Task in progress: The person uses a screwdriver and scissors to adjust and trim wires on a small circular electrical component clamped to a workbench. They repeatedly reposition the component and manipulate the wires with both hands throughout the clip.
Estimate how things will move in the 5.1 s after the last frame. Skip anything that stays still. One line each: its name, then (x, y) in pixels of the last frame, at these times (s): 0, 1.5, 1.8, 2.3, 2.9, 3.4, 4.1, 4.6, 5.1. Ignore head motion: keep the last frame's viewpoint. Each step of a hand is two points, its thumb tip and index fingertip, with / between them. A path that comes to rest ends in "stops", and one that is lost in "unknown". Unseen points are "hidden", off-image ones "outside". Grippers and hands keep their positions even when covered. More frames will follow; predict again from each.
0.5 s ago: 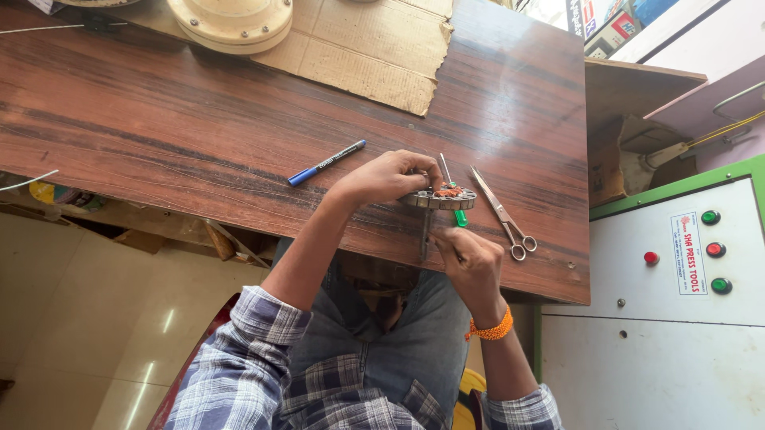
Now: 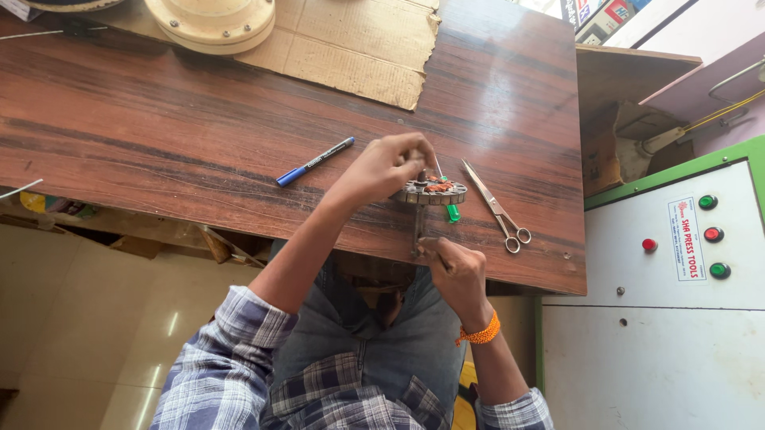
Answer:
left hand: (428, 166)/(434, 165) (445, 171)/(448, 169) (426, 179)/(440, 172) (420, 177)/(434, 168) (430, 190)/(437, 178) (435, 211)/(445, 177) (432, 208)/(436, 179) (447, 168)/(444, 150) (430, 179)/(440, 172)
right hand: (428, 245)/(423, 242) (440, 154)/(440, 151) (442, 186)/(441, 182) (427, 217)/(427, 212) (426, 226)/(425, 218) (459, 239)/(455, 232) (465, 177)/(463, 176) (440, 147)/(445, 146) (441, 203)/(441, 199)

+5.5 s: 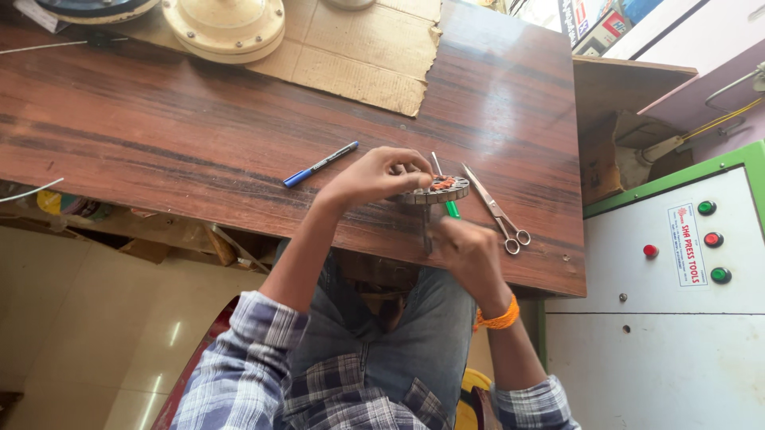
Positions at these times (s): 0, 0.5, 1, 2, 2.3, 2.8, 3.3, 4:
circular metal stator with copper windings and shaft: (432, 190) (429, 194) (426, 195) (417, 198) (426, 193) (431, 194) (420, 195) (420, 189)
left hand: (433, 189)/(436, 174) (436, 206)/(451, 183) (422, 211)/(437, 181) (422, 187)/(433, 178) (420, 188)/(434, 177) (430, 218)/(446, 187) (418, 206)/(433, 186) (413, 205)/(424, 181)
right hand: (437, 230)/(432, 227) (476, 224)/(474, 217) (457, 189)/(454, 183) (433, 194)/(433, 194) (440, 215)/(439, 212) (429, 241)/(424, 234) (417, 232)/(419, 228) (416, 222)/(419, 220)

